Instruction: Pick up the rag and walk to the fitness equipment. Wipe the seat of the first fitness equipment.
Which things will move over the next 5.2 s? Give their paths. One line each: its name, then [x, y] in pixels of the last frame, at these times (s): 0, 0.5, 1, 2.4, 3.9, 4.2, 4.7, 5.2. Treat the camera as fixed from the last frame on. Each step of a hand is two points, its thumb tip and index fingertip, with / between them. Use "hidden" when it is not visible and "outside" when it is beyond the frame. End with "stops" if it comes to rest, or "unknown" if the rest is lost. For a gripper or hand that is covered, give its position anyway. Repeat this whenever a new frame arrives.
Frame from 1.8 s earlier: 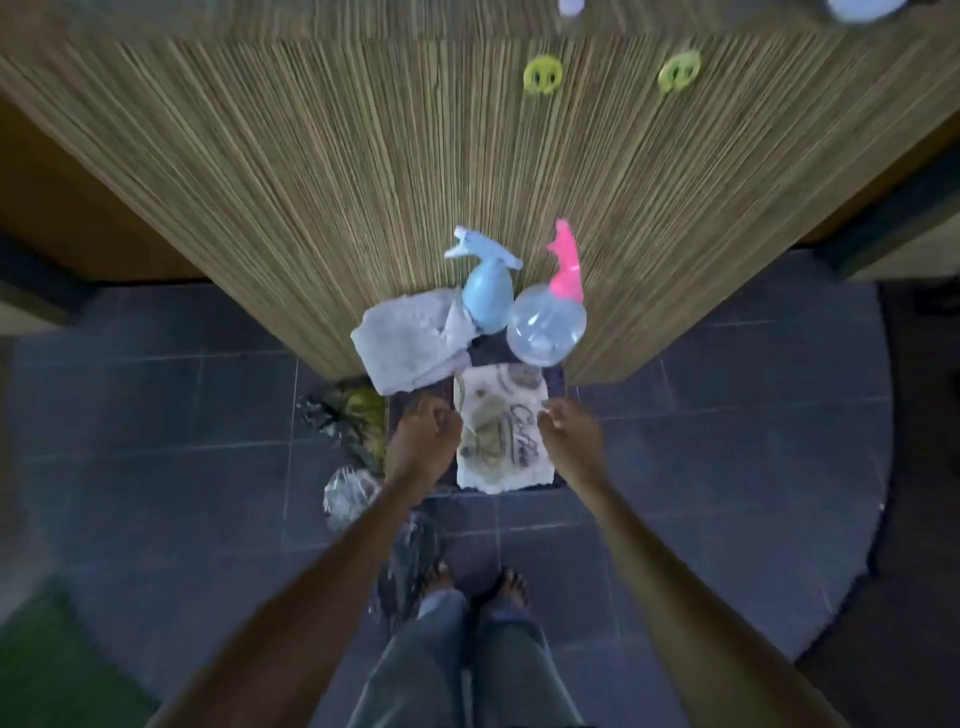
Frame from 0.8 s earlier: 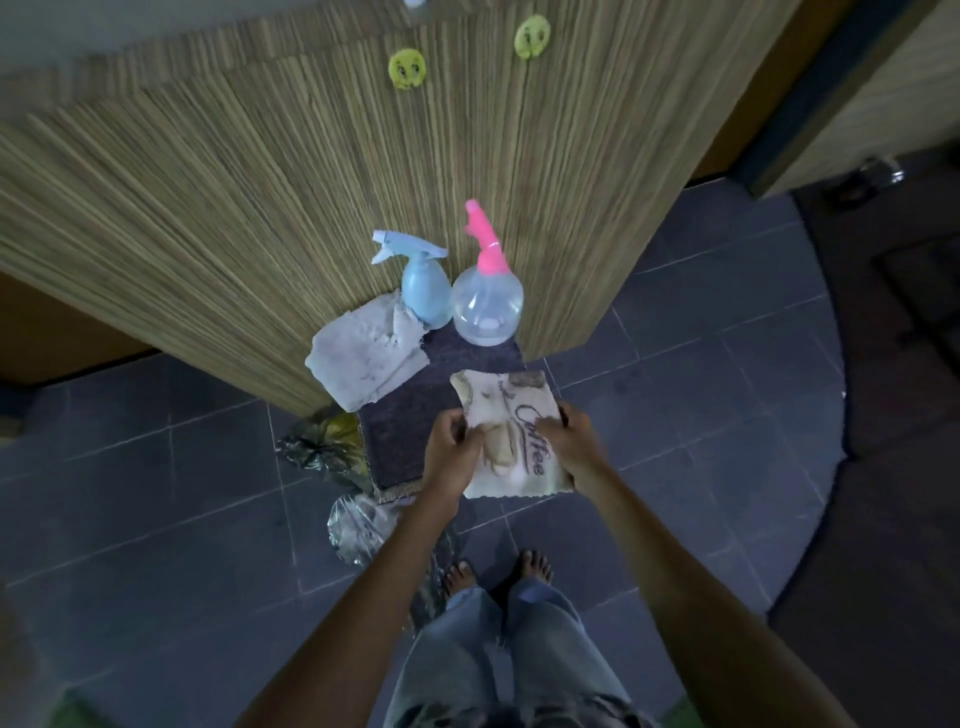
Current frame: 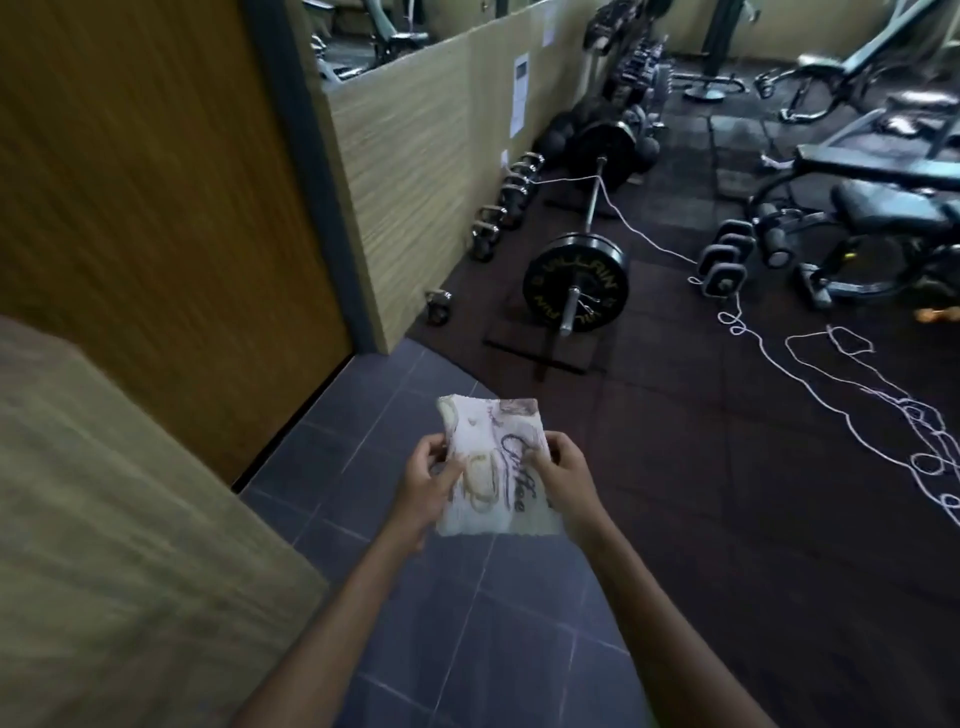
white coffee-print rag: [497, 465] [610, 346] [648, 259] [753, 124] [925, 196] [920, 201] [925, 214] [924, 214]
left hand: [470, 455]/[458, 441] [592, 327]/[582, 322] [632, 246]/[625, 229] [751, 114]/[749, 103] [918, 187]/[916, 185] [897, 184]/[892, 183] [856, 197]/[847, 194] [857, 196]/[847, 194]
right hand: [529, 454]/[529, 445] [645, 330]/[636, 340] [673, 253]/[679, 248] [770, 119]/[774, 109] [941, 195]/[934, 194] [927, 195]/[932, 198] [914, 211]/[914, 211] [913, 212]/[911, 209]

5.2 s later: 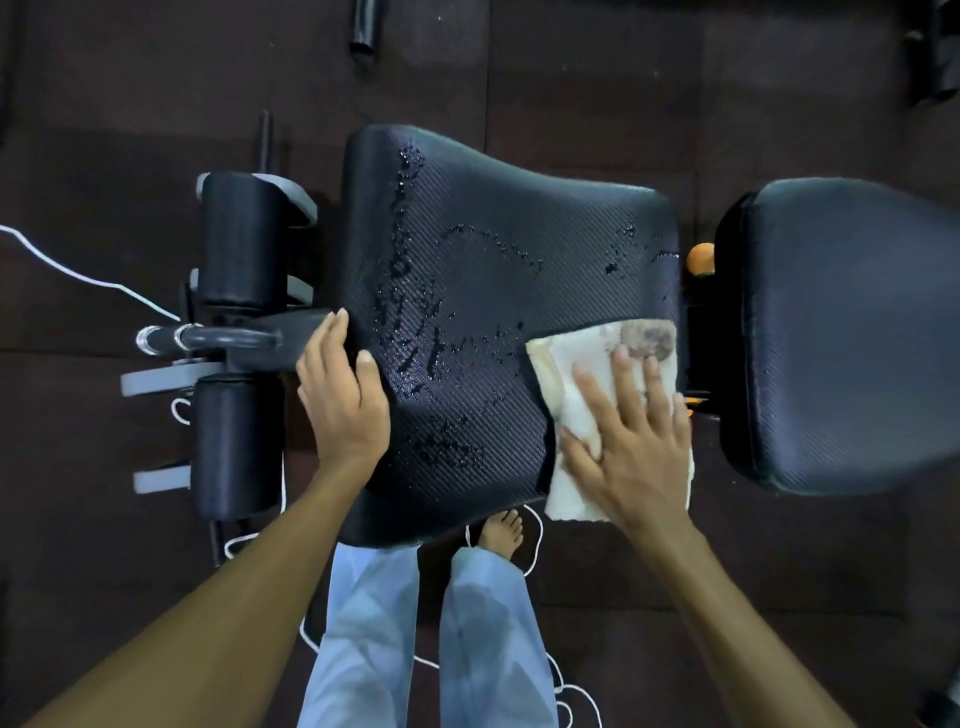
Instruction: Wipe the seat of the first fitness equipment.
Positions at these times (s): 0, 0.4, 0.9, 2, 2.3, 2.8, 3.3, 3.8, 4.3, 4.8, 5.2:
white coffee-print rag: [612, 419] [582, 338] [572, 314] [462, 265] [490, 212] [454, 247] [461, 373] [470, 463] [407, 453] [496, 431] [541, 441]
left hand: [361, 352]/[341, 313] [361, 351]/[342, 312] [362, 352]/[341, 312] [363, 351]/[347, 315] [361, 351]/[344, 315] [345, 440]/[327, 419] [334, 505]/[321, 472] [326, 532]/[323, 496] [329, 543]/[327, 509] [333, 541]/[322, 508] [342, 427]/[330, 399]
right hand: [566, 428]/[582, 369] [535, 332]/[555, 279] [522, 312]/[543, 263] [430, 278]/[422, 224] [442, 180]/[464, 132] [424, 259]/[402, 215] [459, 411]/[408, 377] [479, 508]/[418, 474] [401, 498]/[365, 454] [463, 455]/[447, 410] [518, 469]/[493, 424]

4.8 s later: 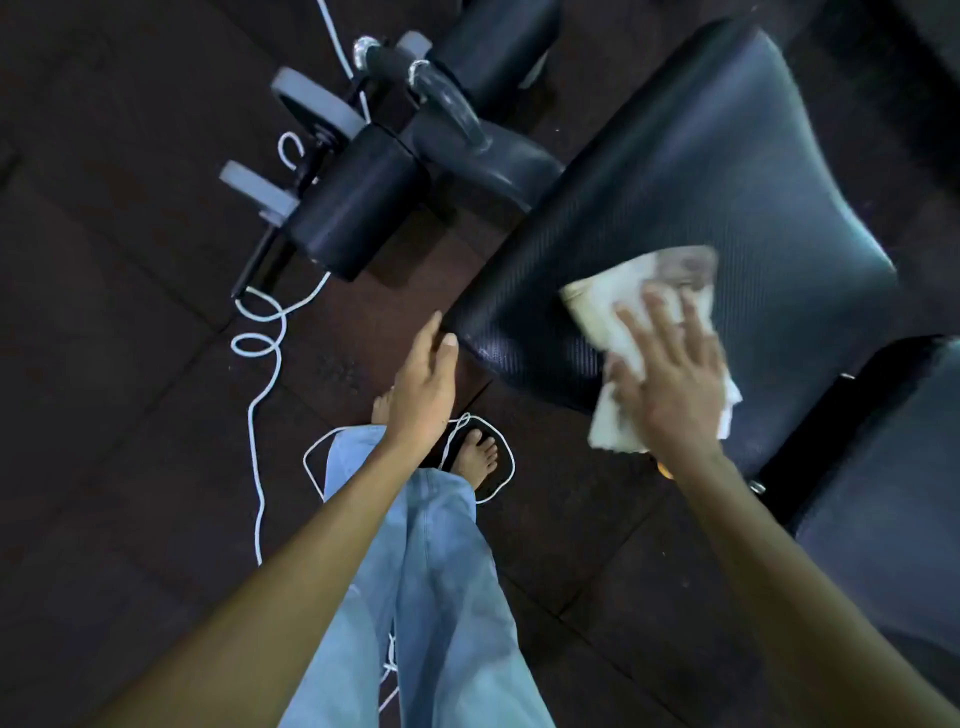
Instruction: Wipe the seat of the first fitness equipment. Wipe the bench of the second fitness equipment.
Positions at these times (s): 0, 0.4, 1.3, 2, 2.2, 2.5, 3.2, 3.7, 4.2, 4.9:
white coffee-print rag: [654, 348] [677, 384] [808, 192] [572, 221] [587, 223] [551, 296] [378, 291] outside hidden hidden
left hand: [451, 332]/[446, 303] [533, 247]/[526, 220] [605, 183]/[596, 141] [483, 327]/[464, 296] [485, 333]/[461, 300] [462, 350]/[448, 320] [16, 321]/[50, 317] outside unknown
right hand: [611, 347]/[619, 303] [637, 393]/[647, 343] [817, 125]/[826, 116] [510, 236]/[507, 209] [529, 228]/[535, 196] [511, 328]/[503, 293] [270, 242]/[288, 196] unknown

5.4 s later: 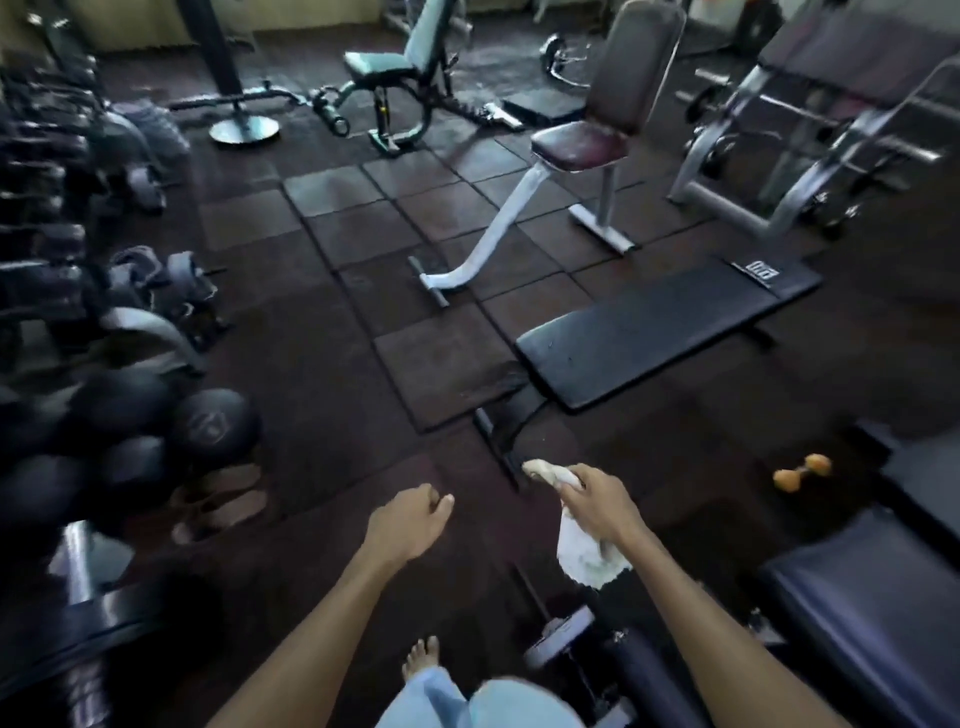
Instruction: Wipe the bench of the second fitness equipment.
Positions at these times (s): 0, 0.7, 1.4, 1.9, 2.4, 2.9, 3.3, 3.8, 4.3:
white coffee-print rag: [581, 524] [636, 366] [601, 333] [602, 345] [596, 336] [591, 335] [597, 362] [598, 368] [586, 356]
left hand: [450, 494]/[434, 511] [554, 342]/[542, 353] [548, 353]/[530, 351] [551, 368]/[532, 360] [560, 382]/[540, 374] [564, 386]/[544, 378] stops
right hand: [558, 482]/[555, 486] [623, 335]/[620, 340] [586, 332]/[582, 319] [591, 351]/[582, 339] [582, 337]/[575, 328] [576, 337]/[569, 328] [594, 377]/[577, 367] [594, 382]/[579, 371] [569, 357]/[568, 345]

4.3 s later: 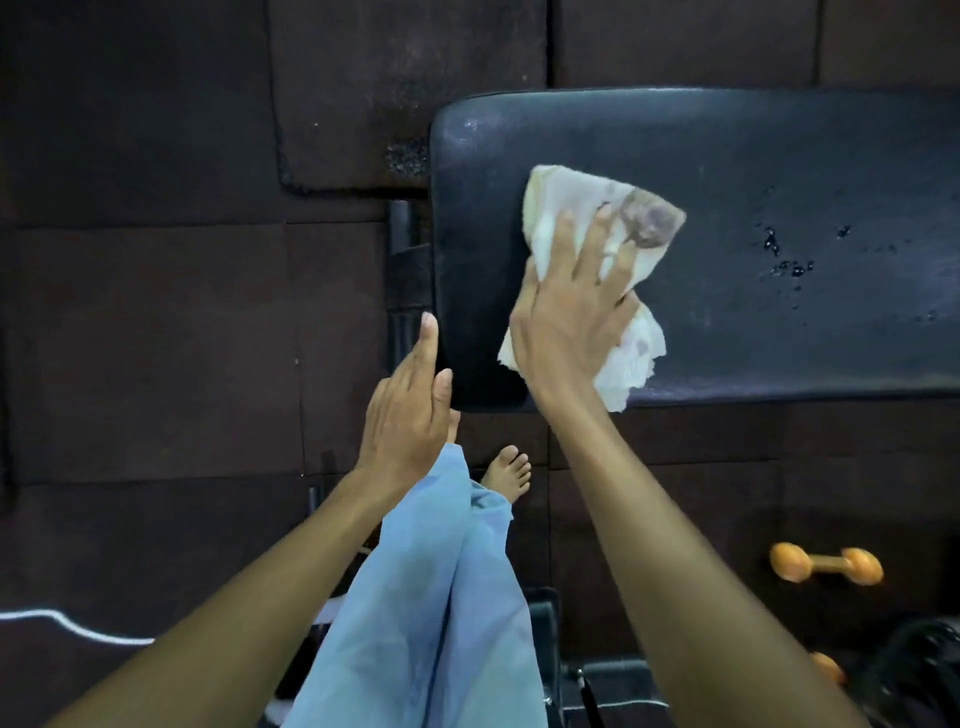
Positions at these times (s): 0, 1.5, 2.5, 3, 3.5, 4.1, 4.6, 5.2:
white coffee-print rag: [588, 285] [802, 159] [848, 159] [832, 257] [819, 261] outside outside [944, 174]
left hand: [444, 368]/[426, 311] [570, 151]/[555, 91] [575, 154]/[554, 93] [587, 163]/[561, 94] [587, 173]/[567, 105] [835, 204]/[818, 150] [826, 213]/[812, 142] [842, 198]/[826, 139]
right hand: [540, 263]/[568, 219] [757, 107]/[791, 76] [798, 157]/[817, 113] [780, 258]/[793, 209] [769, 262]/[785, 209] [944, 343]/[948, 293] [959, 143]/outside [903, 160]/[901, 125]

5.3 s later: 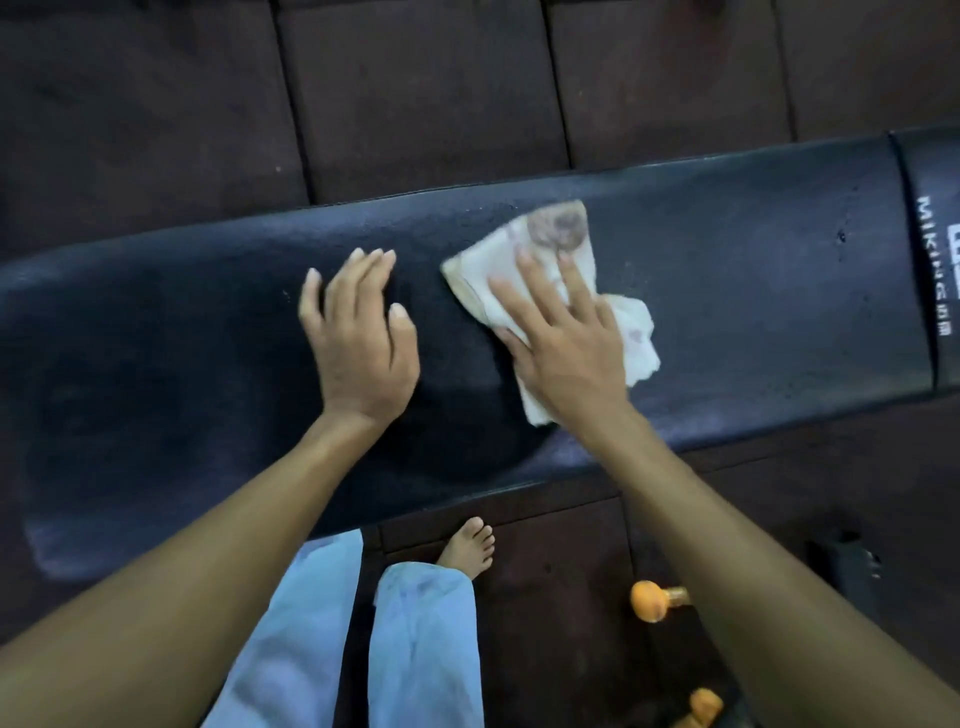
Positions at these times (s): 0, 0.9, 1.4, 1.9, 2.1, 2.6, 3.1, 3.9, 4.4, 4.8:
white coffee-print rag: [552, 309] [586, 282] [685, 302] [888, 358] [902, 331] [860, 195] [859, 301] [858, 275] [851, 329] [954, 312]
left hand: [390, 302]/[381, 253] [303, 334]/[279, 286] [315, 333]/[282, 283] [698, 248]/[689, 210] [743, 226]/[726, 178] [738, 222]/[723, 178] [738, 221]/[721, 179] [733, 225]/[721, 180] [739, 223]/[727, 181] [804, 204]/[781, 175]
right hand: [503, 324]/[501, 287] [533, 249]/[563, 209] [642, 288]/[657, 249] [849, 353]/[856, 311] [858, 314]/[878, 275] [832, 163]/[846, 129] [816, 295]/[828, 248] [821, 242]/[830, 210] [803, 311]/[830, 276] outside

